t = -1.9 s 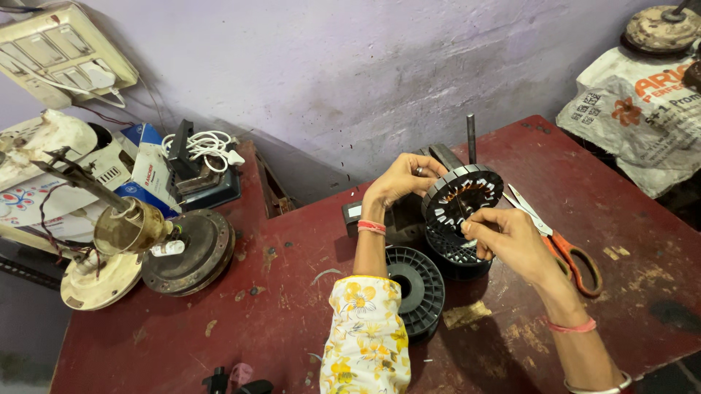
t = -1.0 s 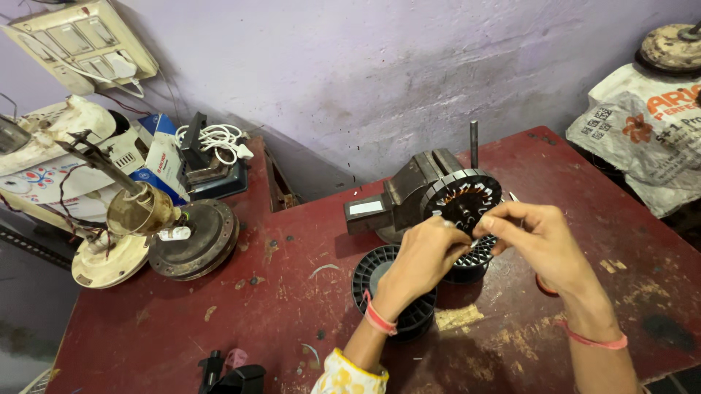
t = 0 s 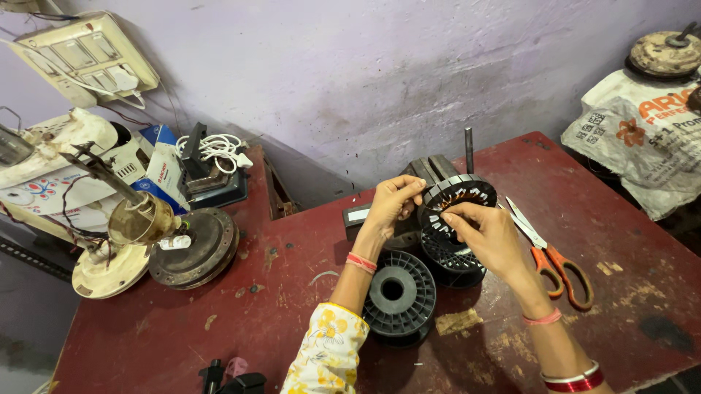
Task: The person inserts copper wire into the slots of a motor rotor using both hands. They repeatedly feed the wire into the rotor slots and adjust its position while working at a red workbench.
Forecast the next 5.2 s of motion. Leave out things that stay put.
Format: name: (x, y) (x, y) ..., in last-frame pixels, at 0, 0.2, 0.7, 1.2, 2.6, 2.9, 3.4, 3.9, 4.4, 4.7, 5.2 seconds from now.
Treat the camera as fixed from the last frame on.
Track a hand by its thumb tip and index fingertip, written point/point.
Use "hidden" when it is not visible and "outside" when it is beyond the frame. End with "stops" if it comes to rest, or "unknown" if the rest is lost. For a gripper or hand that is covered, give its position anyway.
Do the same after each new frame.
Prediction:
thin copper wire: (441, 211) (443, 211) (443, 209) (456, 206) (453, 219) (450, 218) (437, 210) (451, 213) (457, 244) (457, 255) (460, 252)
left hand: (420, 182)/(423, 186) (423, 179)/(425, 182) (429, 181)/(431, 186) (427, 196)/(427, 195) (424, 195)/(423, 191) (419, 201)/(427, 198) (416, 200)/(427, 195) (419, 199)/(426, 195) (425, 196)/(425, 191) (424, 194)/(428, 188) (439, 209)/(429, 178)
right hand: (447, 216)/(445, 214) (448, 215)/(447, 212) (448, 215)/(447, 209) (470, 209)/(464, 203) (457, 227)/(470, 232) (454, 223)/(462, 223) (448, 221)/(441, 205) (461, 225)/(456, 211) (471, 270)/(464, 257) (473, 279)/(466, 265) (474, 275)/(469, 261)

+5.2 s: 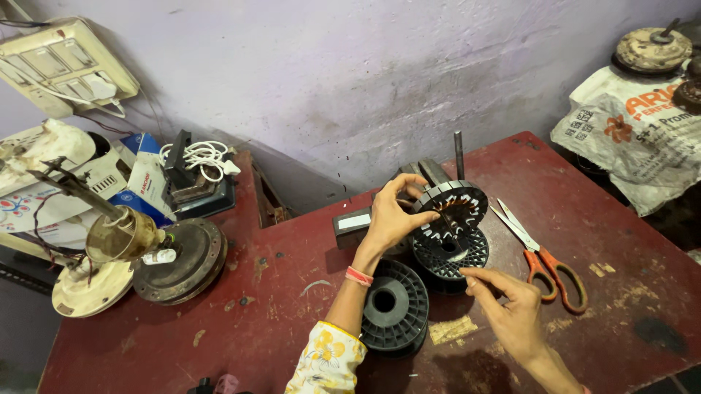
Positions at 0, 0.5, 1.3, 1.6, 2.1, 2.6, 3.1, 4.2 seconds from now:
black plastic wire spool: (384, 303) (384, 303) (384, 303) (384, 303) (384, 303) (384, 303) (384, 303) (366, 282)
thin copper wire: (458, 259) (458, 261) (457, 258) (451, 259) (448, 269) (446, 273) (451, 275) (450, 266)
left hand: (435, 216)/(424, 184) (436, 215)/(430, 190) (437, 212)/(428, 196) (438, 213)/(424, 206) (439, 211)/(427, 204) (434, 204)/(431, 197) (394, 221)/(383, 220) (343, 259)/(335, 236)
right hand: (472, 283)/(467, 269) (471, 285)/(465, 271) (469, 281)/(463, 268) (462, 279)/(455, 266) (457, 285)/(453, 276) (458, 291)/(451, 279) (464, 293)/(457, 280) (464, 283)/(458, 273)

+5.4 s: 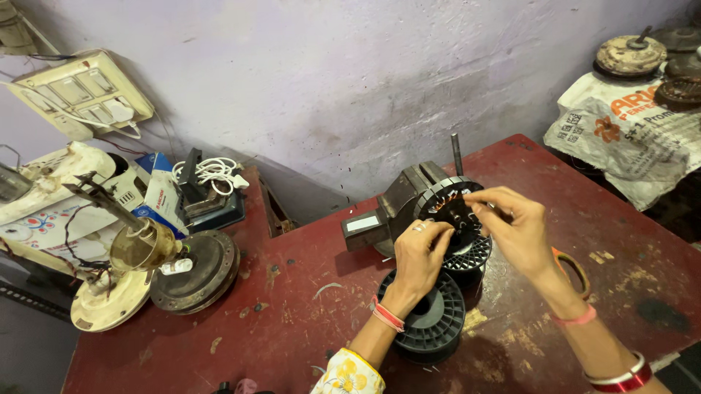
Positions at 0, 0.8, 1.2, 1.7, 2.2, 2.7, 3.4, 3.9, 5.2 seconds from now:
thin copper wire: (460, 210) (431, 204) (432, 204) (444, 194) (454, 201) (459, 209) (457, 220) (460, 223) (440, 207)
left hand: (450, 231)/(448, 228) (409, 196)/(406, 198) (411, 196)/(408, 195) (408, 192)/(407, 193) (415, 190)/(414, 192) (420, 186)/(419, 186) (422, 193)/(421, 192) (422, 195)/(423, 193) (427, 205)/(415, 188)
right hand: (476, 207)/(467, 196) (441, 218)/(436, 195) (443, 207)/(441, 198) (458, 191)/(455, 188) (467, 205)/(467, 202) (473, 217)/(472, 215) (471, 231)/(472, 227) (474, 235)/(475, 230) (447, 211)/(451, 202)

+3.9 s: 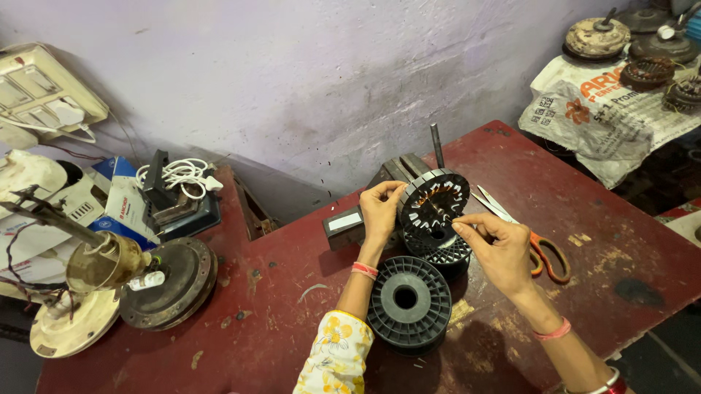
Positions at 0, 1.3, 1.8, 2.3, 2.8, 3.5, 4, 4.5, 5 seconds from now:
thin copper wire: (444, 213) (423, 199) (438, 207) (442, 212) (443, 214) (445, 221) stops
left hand: (404, 187)/(405, 185) (410, 197)/(396, 180) (426, 205)/(404, 177) (425, 206)/(403, 183) (426, 205)/(410, 183) (424, 203)/(411, 185) (422, 204)/(406, 182) (423, 201)/(414, 191) (425, 203)/(416, 197)
right hand: (459, 225)/(459, 220) (430, 202)/(433, 193) (447, 206)/(450, 199) (455, 218)/(457, 207) (454, 220)/(456, 210) (460, 231)/(460, 222) (463, 233)/(462, 225) stops

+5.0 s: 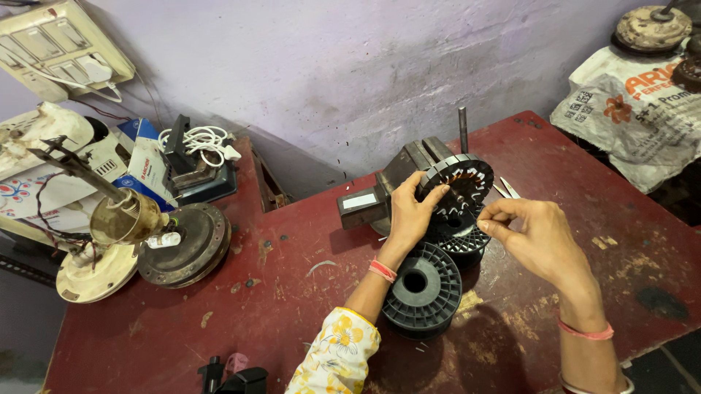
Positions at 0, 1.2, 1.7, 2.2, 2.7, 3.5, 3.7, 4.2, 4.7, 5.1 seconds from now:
thin copper wire: (468, 212) (469, 197) (440, 192) (439, 190) (439, 185) (445, 188) (453, 186) (470, 185) (478, 189) (465, 190)
left hand: (447, 187)/(438, 180) (467, 206)/(460, 201) (426, 176)/(420, 178) (417, 173)/(411, 178) (416, 169)/(411, 170) (410, 176)/(425, 163) (416, 171)/(423, 167) (446, 192)/(429, 178) stops
right hand: (483, 224)/(483, 216) (480, 204)/(475, 188) (454, 205)/(451, 193) (449, 196)/(448, 190) (450, 193)/(447, 184) (461, 190)/(454, 189) (473, 186)/(465, 185) (498, 181)/(488, 181) (522, 182)/(509, 185) (513, 184)/(497, 203)

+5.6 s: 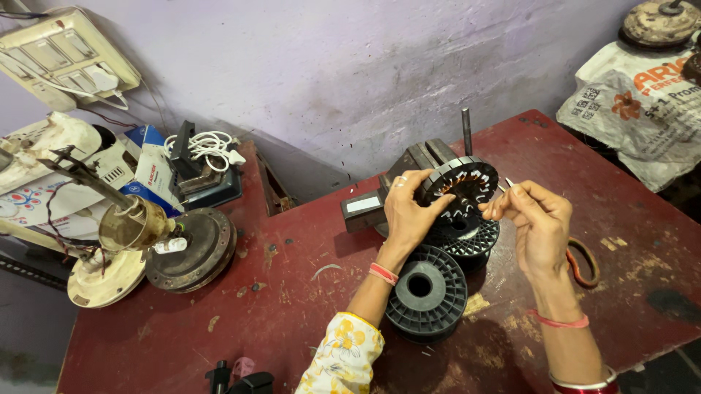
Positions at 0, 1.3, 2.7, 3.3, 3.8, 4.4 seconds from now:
thin copper wire: (471, 200) (478, 204) (440, 190) (448, 186) (453, 189) (463, 179)
left hand: (449, 195)/(431, 174) (465, 204)/(463, 200) (421, 176)/(416, 180) (421, 176)/(424, 167) (414, 180)/(426, 171) (424, 179)/(420, 164)
right hand: (517, 188)/(503, 205) (515, 185)/(502, 193) (447, 198)/(447, 191) (463, 185)/(454, 184) (471, 191)/(461, 192) (496, 186)/(482, 182)

